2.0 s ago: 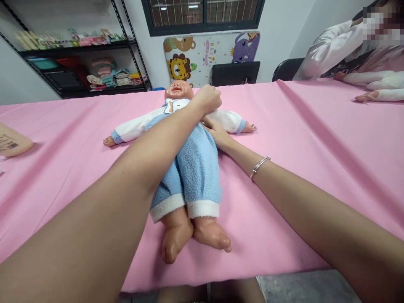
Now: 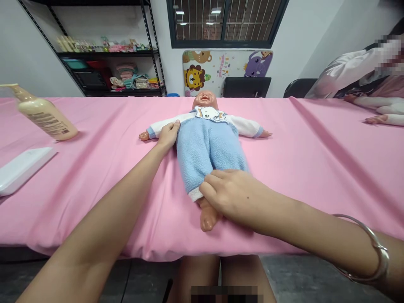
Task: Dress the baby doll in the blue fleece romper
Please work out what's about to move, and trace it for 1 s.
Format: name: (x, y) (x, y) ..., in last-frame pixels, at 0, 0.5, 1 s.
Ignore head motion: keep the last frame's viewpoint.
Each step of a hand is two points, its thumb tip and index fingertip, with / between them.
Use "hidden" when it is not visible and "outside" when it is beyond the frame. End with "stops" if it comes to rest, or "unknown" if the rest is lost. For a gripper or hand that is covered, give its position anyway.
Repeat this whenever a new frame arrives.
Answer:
right hand: (202, 209)/(210, 200) (196, 210)/(210, 198) (184, 213)/(196, 214)

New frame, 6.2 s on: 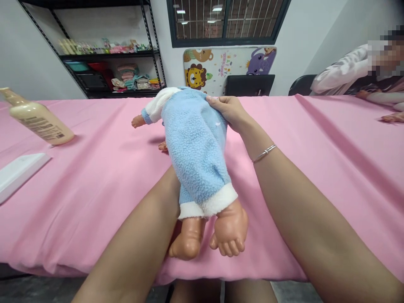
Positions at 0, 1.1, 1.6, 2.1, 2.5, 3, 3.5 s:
baby doll in white top: (193, 126) (195, 126) (217, 135) (230, 143) (207, 143) stops
blue fleece romper: (197, 147) (201, 149) (221, 161) (237, 165) (215, 165) (212, 163) (211, 163)
right hand: (202, 97)/(213, 112) (192, 92)/(195, 88) (191, 110)/(193, 69) (231, 123)/(240, 107) (220, 115)/(224, 114) (251, 122)/(271, 122) (246, 132)/(263, 125)

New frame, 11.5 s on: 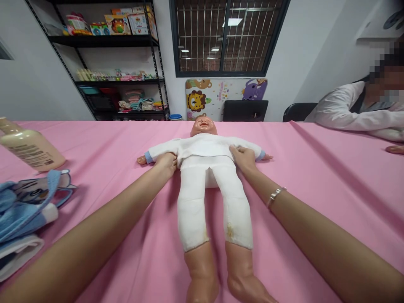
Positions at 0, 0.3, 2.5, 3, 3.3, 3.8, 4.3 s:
baby doll in white top: (208, 164) (208, 165) (204, 153) stops
blue fleece romper: (25, 215) (25, 215) hidden hidden hidden (218, 254) (218, 237)
left hand: (176, 160)/(177, 151) (182, 160)/(184, 158) unknown
right hand: (229, 146)/(231, 154) (230, 160)/(230, 161) unknown

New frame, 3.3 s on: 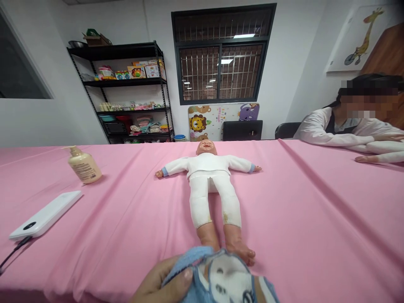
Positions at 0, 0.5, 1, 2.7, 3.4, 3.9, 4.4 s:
blue fleece romper: hidden (223, 251) (219, 233) (208, 199) (209, 188) (211, 193) (205, 196)

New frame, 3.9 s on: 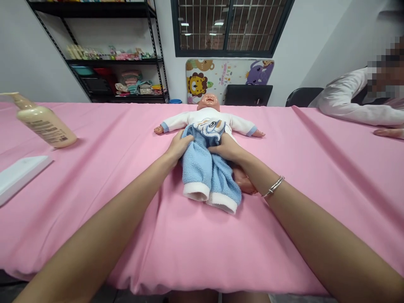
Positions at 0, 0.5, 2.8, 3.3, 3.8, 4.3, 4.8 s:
baby doll in white top: (208, 130) (208, 130) hidden hidden (209, 139) stops
blue fleece romper: (207, 164) (200, 167) (216, 188) (233, 187) (229, 170) (230, 167) (230, 173)
left hand: (196, 137)/(195, 131) (188, 146)/(190, 145) (245, 165)/(243, 171) (254, 142)/(253, 147) (232, 136)/(227, 134) (233, 146)/(225, 137) (222, 143)/(222, 136)
right hand: (207, 149)/(204, 133) (203, 156)/(202, 145) unknown

